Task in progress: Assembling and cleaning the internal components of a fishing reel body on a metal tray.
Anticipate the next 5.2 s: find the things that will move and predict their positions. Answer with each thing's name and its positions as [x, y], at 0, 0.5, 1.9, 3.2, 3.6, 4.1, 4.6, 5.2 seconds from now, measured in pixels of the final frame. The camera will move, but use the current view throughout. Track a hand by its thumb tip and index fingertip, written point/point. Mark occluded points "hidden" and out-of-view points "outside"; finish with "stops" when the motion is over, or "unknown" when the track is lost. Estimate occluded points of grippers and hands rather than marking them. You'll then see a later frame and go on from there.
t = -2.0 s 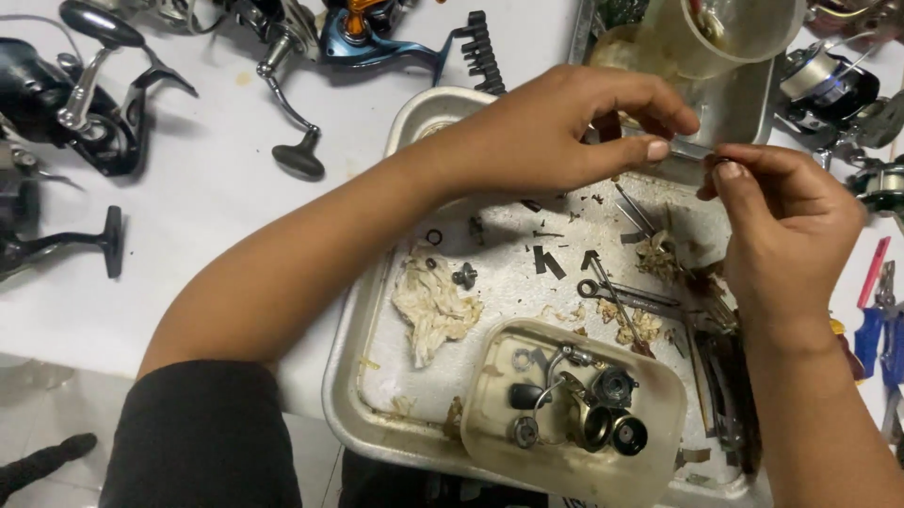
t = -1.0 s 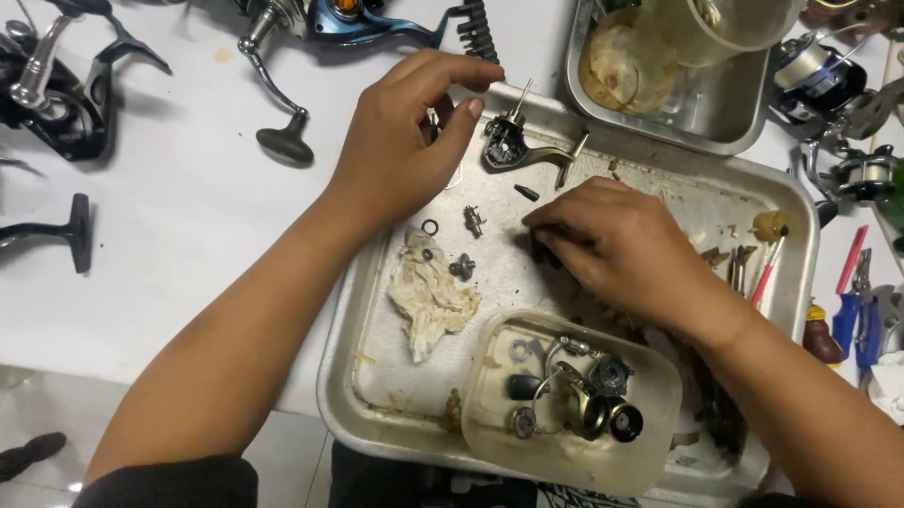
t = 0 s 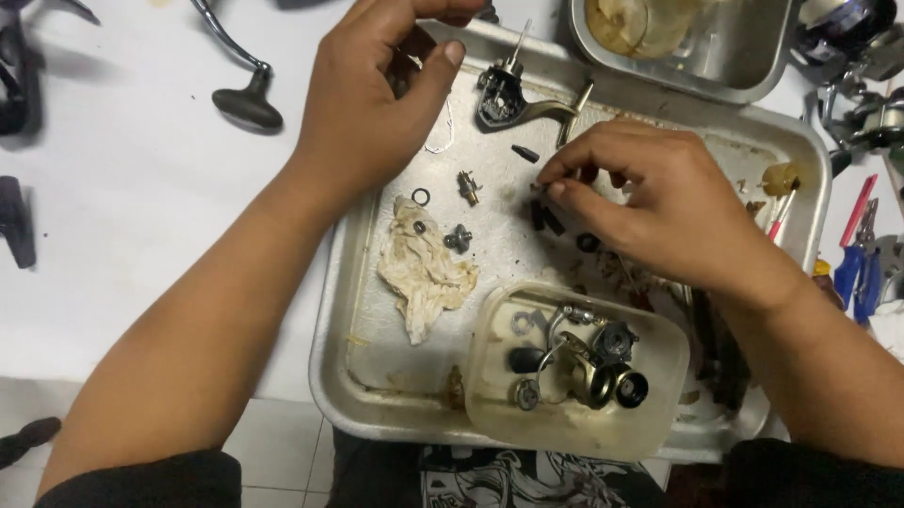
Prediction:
fishing reel body with bronze foot: [508, 102] [508, 102] [502, 96] [679, 116] [674, 139] [675, 148] [667, 141] [685, 125]
thin steel reel shaft: [520, 42] [520, 42] [530, 38] hidden hidden hidden hidden [641, 112]
small dark washer: [537, 186] hidden hidden [501, 325] stops
left hand: [450, 49]/[470, 14] [454, 50]/[427, 81] [453, 54]/[476, 3] [706, 149]/[720, 75] [702, 170]/[730, 95] [714, 172]/[739, 102] [715, 168]/[729, 92] [689, 139]/[715, 78]
right hand: [555, 192]/[544, 185] [545, 346]/[524, 348] [536, 115]/[540, 99] [696, 137]/[703, 87] [686, 135]/[684, 98] [679, 143]/[668, 114] [671, 156]/[647, 129] [708, 135]/[705, 103]

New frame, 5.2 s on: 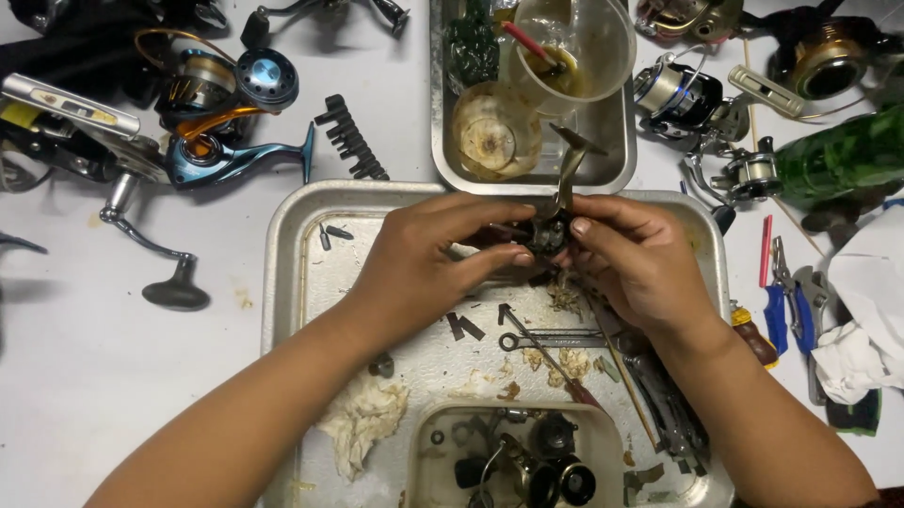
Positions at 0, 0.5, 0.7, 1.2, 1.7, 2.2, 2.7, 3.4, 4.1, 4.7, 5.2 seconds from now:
fishing reel body with bronze foot: [551, 229] [551, 231] [550, 233] [551, 234] [546, 234] [546, 235] [551, 237] [548, 241] stops
left hand: [525, 264]/[531, 213] [517, 259]/[523, 215] [518, 261]/[521, 218] [510, 246]/[519, 200] [497, 242]/[511, 210] [491, 241]/[505, 209] [491, 239]/[493, 209] [486, 247]/[493, 212] [493, 247]/[501, 213] [502, 241]/[508, 211] [501, 239]/[506, 213]
right hand: [576, 232]/[568, 204] [582, 237]/[573, 205] [579, 237]/[570, 205] [578, 237]/[566, 208] [571, 240]/[558, 214] [569, 241]/[558, 216] [573, 244]/[564, 215] [572, 249]/[565, 217] [571, 250]/[565, 219] stops

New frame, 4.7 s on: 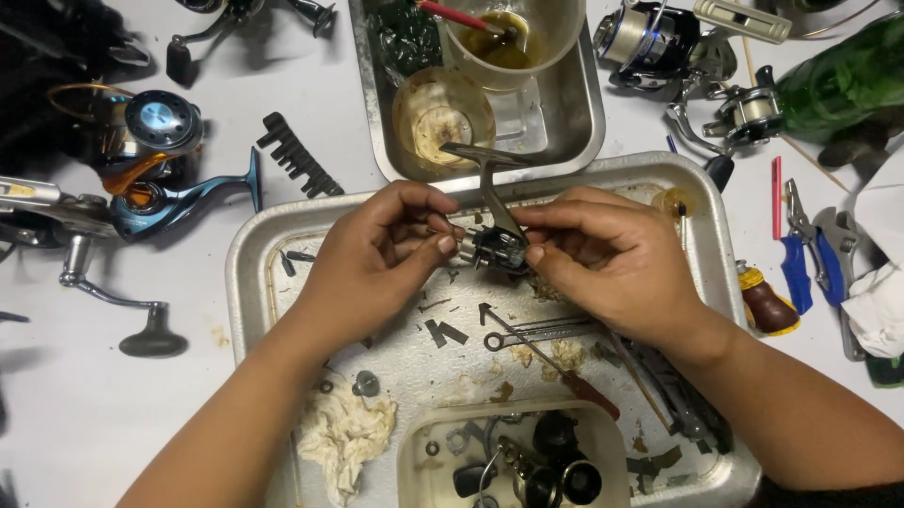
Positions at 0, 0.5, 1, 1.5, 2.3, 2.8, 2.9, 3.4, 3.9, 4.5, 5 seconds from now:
fishing reel body with bronze foot: [500, 243] [499, 243] [504, 243] [500, 250] [512, 229] [511, 232] [511, 233] [510, 237] [496, 244] [455, 230] [461, 233]
thin steel reel shaft: [441, 237] [437, 236] [453, 247] [455, 240] [457, 229] [458, 236] [458, 237] [457, 244] hidden hidden hidden
left hand: [452, 245]/[455, 211] [450, 243]/[454, 214] [450, 248]/[458, 223] [450, 248]/[476, 207] [441, 234]/[448, 226] [441, 240]/[451, 230] [442, 240]/[451, 230] [448, 249]/[456, 237] [453, 260]/[476, 220] [460, 248]/[476, 222] [464, 269]/[460, 219]
right hand: [528, 253]/[518, 218] [528, 250]/[517, 217] [536, 241]/[522, 212] [529, 248]/[513, 220] [539, 226]/[522, 199] [542, 228]/[518, 194] [545, 228]/[521, 195] [547, 234]/[519, 200] [531, 237]/[504, 206] [479, 274]/[477, 232] [476, 267]/[484, 253]

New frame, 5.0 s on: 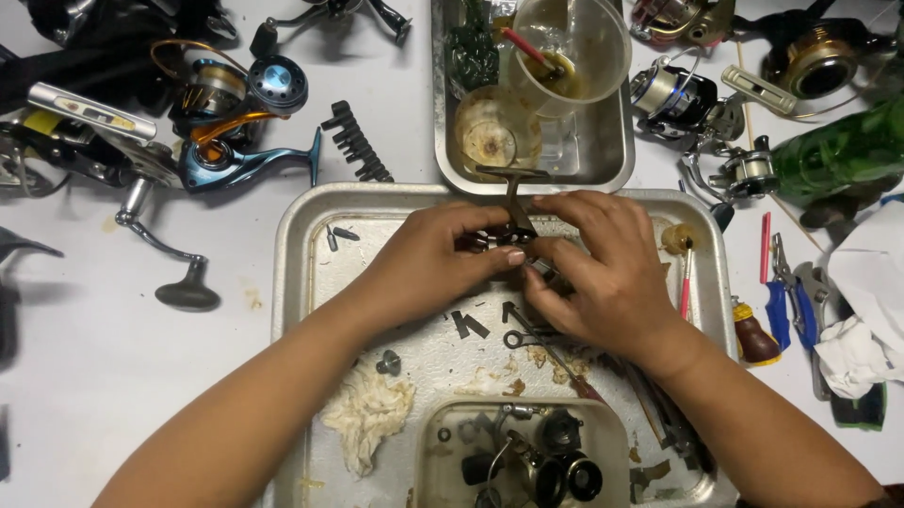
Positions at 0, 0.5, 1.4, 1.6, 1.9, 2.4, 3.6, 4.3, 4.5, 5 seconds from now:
fishing reel body with bronze foot: [517, 229] [522, 231] [517, 231] [513, 226] [509, 225] [506, 222] [510, 234] [504, 254] [502, 250] [496, 206]
left hand: [522, 258]/[517, 216] [521, 265]/[517, 220] [518, 258]/[513, 212] [515, 244]/[511, 204] [520, 247]/[501, 193] [528, 247]/[521, 176] [527, 262]/[538, 188] [515, 276]/[536, 211] [513, 274]/[533, 210] [512, 237]/[508, 186]
right hand: [523, 262]/[532, 250] [526, 259]/[537, 256] [521, 265]/[531, 259] [515, 258]/[527, 245] [525, 248]/[542, 236] [528, 240]/[542, 233] [532, 239]/[540, 227] [525, 242]/[536, 240] [530, 244]/[536, 244] [530, 234]/[551, 218]

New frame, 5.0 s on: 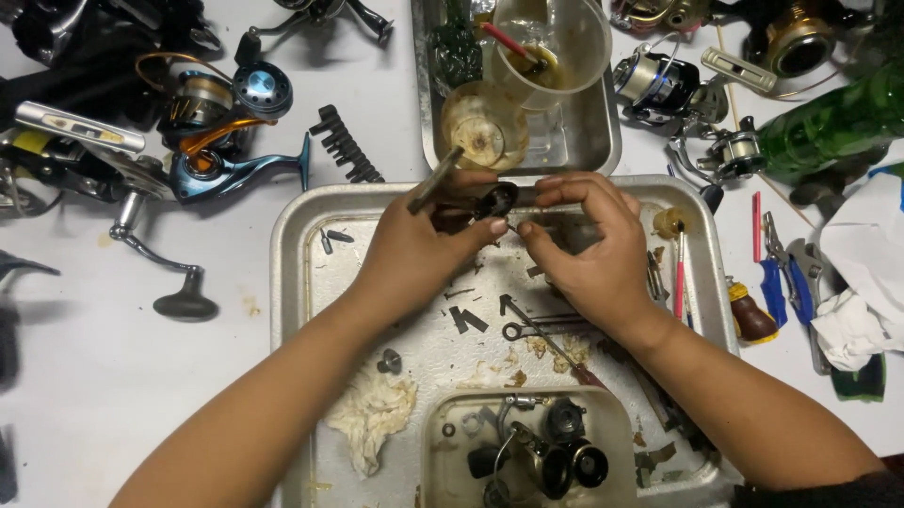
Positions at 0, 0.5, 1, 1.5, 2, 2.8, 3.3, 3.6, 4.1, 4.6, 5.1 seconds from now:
fishing reel body with bronze foot: [486, 200] [490, 190] [499, 199] [499, 198] [501, 206] [500, 202] [503, 195] [507, 199] [508, 200] [508, 214] [525, 260]
left hand: [504, 229]/[496, 179] [515, 223]/[496, 148] [523, 232]/[508, 159] [523, 230]/[506, 169] [525, 232]/[512, 164] [525, 230]/[511, 169] [513, 213]/[506, 162] [516, 217]/[516, 166] [520, 223]/[516, 166] [513, 222]/[516, 180] [529, 272]/[523, 237]
right hand: [522, 226]/[541, 210] [482, 281]/[479, 271] [484, 283]/[481, 280] [487, 280]/[495, 289] [491, 277]/[490, 283] [498, 269]/[497, 275] [488, 271]/[487, 270] [491, 270]/[484, 271] [497, 262]/[500, 269] [550, 231]/[554, 219] [576, 242]/[566, 186]

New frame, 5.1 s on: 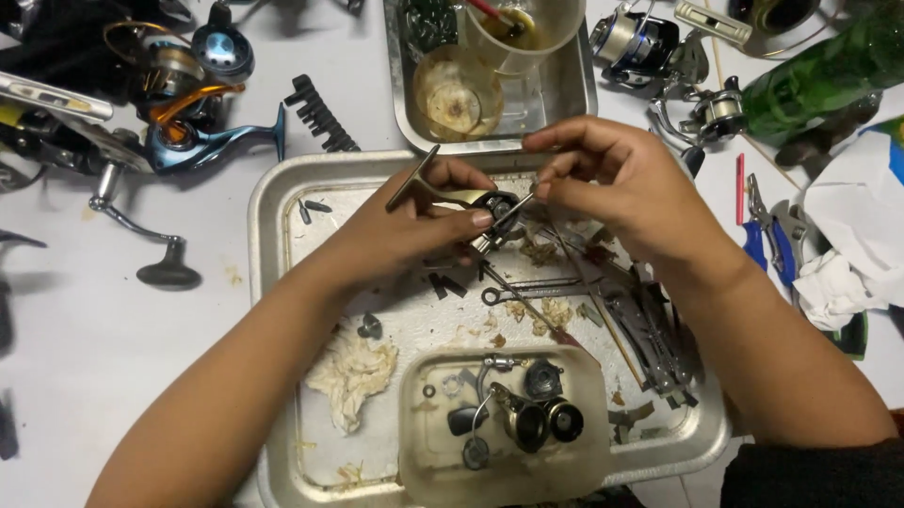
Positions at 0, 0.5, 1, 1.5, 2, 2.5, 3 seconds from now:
fishing reel body with bronze foot: [489, 214] [469, 233] [578, 268] [584, 265] [570, 271] stops
thin steel reel shaft: [517, 207] [629, 166] [696, 168] [678, 183] [579, 187] [507, 111] outside
left hand: [491, 224]/[490, 195] [474, 227]/[473, 212] [576, 274]/[556, 271] [595, 273]/[555, 252] [510, 154]/[519, 144] [471, 145]/[477, 132] outside
right hand: [541, 196]/[531, 141] [686, 149]/[707, 93] [756, 157]/[820, 99] [733, 165]/[787, 113] [632, 170]/[653, 105] [547, 100]/[559, 27] [555, 2]/outside

